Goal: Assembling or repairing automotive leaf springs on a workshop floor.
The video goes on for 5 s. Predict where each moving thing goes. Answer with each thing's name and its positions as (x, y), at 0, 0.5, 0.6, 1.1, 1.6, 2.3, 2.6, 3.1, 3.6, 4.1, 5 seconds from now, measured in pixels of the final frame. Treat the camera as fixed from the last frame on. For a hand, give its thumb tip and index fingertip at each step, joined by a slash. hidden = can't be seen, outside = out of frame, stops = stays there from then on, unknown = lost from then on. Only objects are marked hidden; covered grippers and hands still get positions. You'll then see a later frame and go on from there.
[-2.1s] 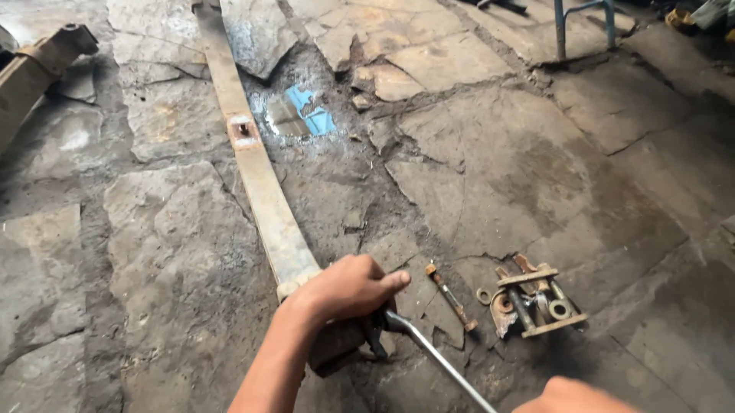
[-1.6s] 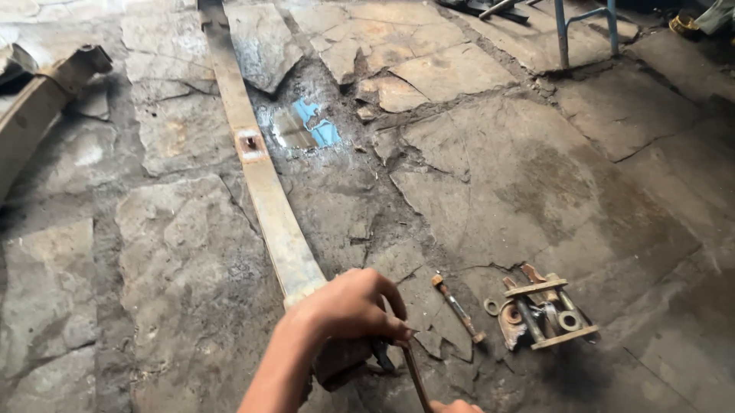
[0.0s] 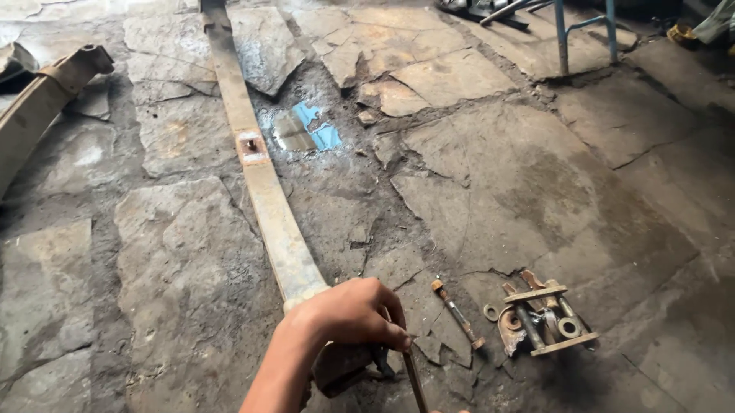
long steel ring wrench: hidden hidden hidden (401, 374) (459, 397) outside outside outside (403, 411) (451, 379) (432, 400)
small rusty nut: hidden hidden hidden hidden (385, 341) (388, 346) (391, 355) (392, 348) (392, 341) hidden hidden
left hand: (405, 340)/(396, 329) (399, 311)/(379, 320) (400, 317)/(382, 325) (408, 313)/(407, 298) (345, 257)/(338, 264) (257, 278)/(252, 277) (280, 284)/(275, 276) (296, 290)/(285, 289) (380, 295)/(387, 294) (408, 319)/(410, 314) (414, 349)/(409, 334)

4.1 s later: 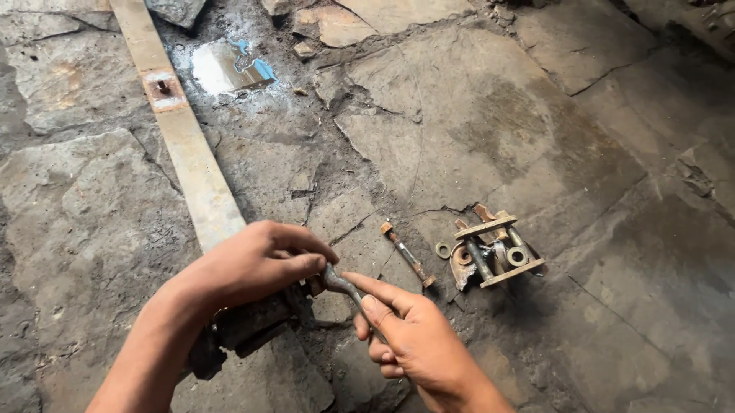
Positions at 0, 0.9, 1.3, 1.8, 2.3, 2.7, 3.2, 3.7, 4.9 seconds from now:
long steel ring wrench: (372, 315) (362, 337) (369, 333) (360, 333) (382, 323) (381, 332) (350, 338) (390, 324) (392, 328)
left hand: (320, 259)/(329, 254) (327, 290)/(328, 275) (322, 274)/(329, 262) (322, 280)/(323, 274) (338, 262)/(340, 254) (319, 266)/(318, 271) (331, 288)/(329, 268) (315, 270)/(314, 273) (316, 260)/(315, 255)
right hand: (366, 301)/(345, 277) (363, 358)/(367, 353) (373, 355)/(377, 351) (361, 367)/(368, 353) (380, 338)/(383, 327) (398, 372)/(406, 363) (356, 363)/(359, 346) (418, 367)/(410, 337) (423, 379)/(446, 372)

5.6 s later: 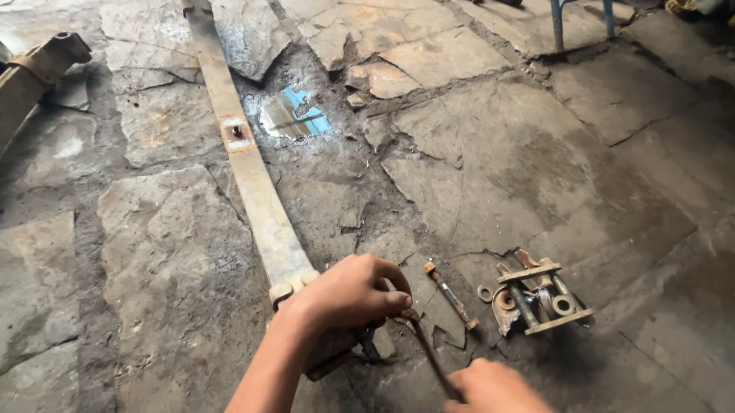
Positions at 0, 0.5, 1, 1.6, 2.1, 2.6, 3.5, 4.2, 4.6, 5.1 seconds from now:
long steel ring wrench: (434, 361) (424, 374) (452, 369) (434, 364) (412, 372) (447, 365) (444, 364) (451, 364) (416, 357) (461, 367)
left hand: (401, 303)/(399, 296) (391, 311)/(377, 306) (396, 308)/(389, 305) (402, 303)/(396, 298) (391, 316)/(382, 311) (393, 305)/(393, 304) (386, 309)/(383, 300) (393, 308)/(387, 297) (400, 327)/(389, 289) (391, 304)/(392, 301)
right hand: (451, 410)/(456, 397) outside outside (449, 412)/(463, 404) outside/(455, 412) outside outside/(513, 409) outside/(531, 412) (435, 406)/(433, 397) outside

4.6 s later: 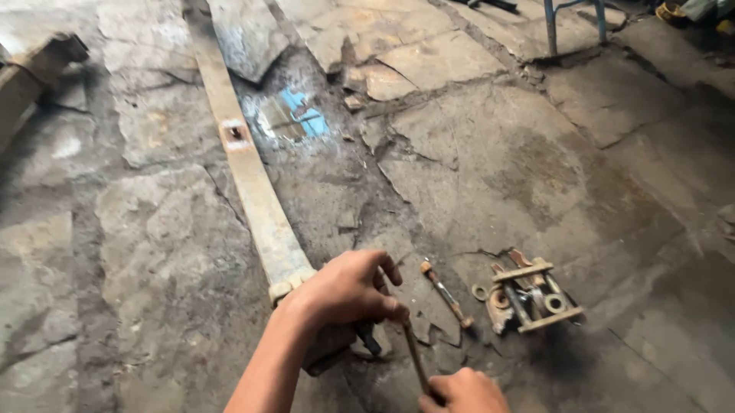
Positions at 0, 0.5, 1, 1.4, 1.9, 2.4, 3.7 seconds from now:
long steel ring wrench: (416, 358) (461, 367) (444, 359) (541, 333) (552, 306) (385, 325) (396, 294)
offset steel ring wrench: hidden hidden hidden (250, 409) (250, 409) outside outside
rusty triangular bracket plate: (367, 338) (367, 338) (367, 338) (367, 338) (367, 338) (367, 338) (391, 341)
left hand: (401, 326)/(391, 289) (392, 303)/(393, 301) (394, 320)/(371, 316) (420, 313)/(395, 306) (286, 294)/(268, 299) (277, 402)/(273, 369) (275, 384)/(271, 364)
right hand: (434, 407)/(432, 398) outside (444, 407)/(443, 398) (507, 363)/(512, 369) (502, 335)/(498, 341) (419, 341)/(406, 370) (388, 303)/(380, 298)

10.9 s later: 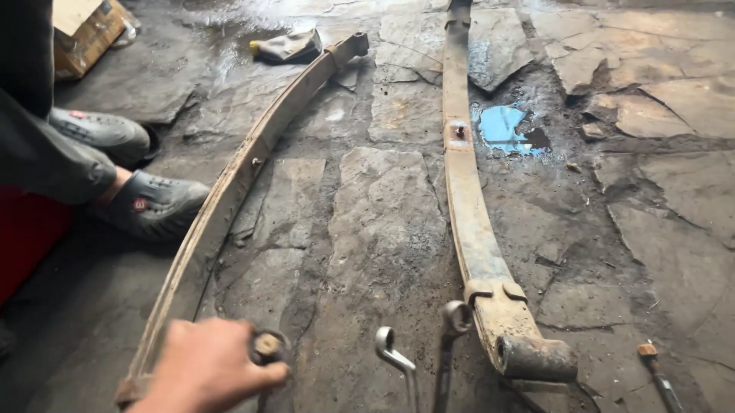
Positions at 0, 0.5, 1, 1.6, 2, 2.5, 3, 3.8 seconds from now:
long dark eye bolt: (266, 344) (258, 371) (289, 375) (358, 386) (378, 330) (395, 292) (409, 262) (509, 260)
dark triangular bracket plate: (276, 351) (273, 369) (289, 385) (395, 402) (396, 327) outside (478, 393) hidden
left hand: (281, 372)/(243, 365) (273, 412)/(262, 342) (285, 398)/(268, 391) (393, 393)/(354, 398) (387, 298)/(384, 319) (381, 237)/(375, 265) (372, 257)/(361, 281) (463, 220)/(468, 265)

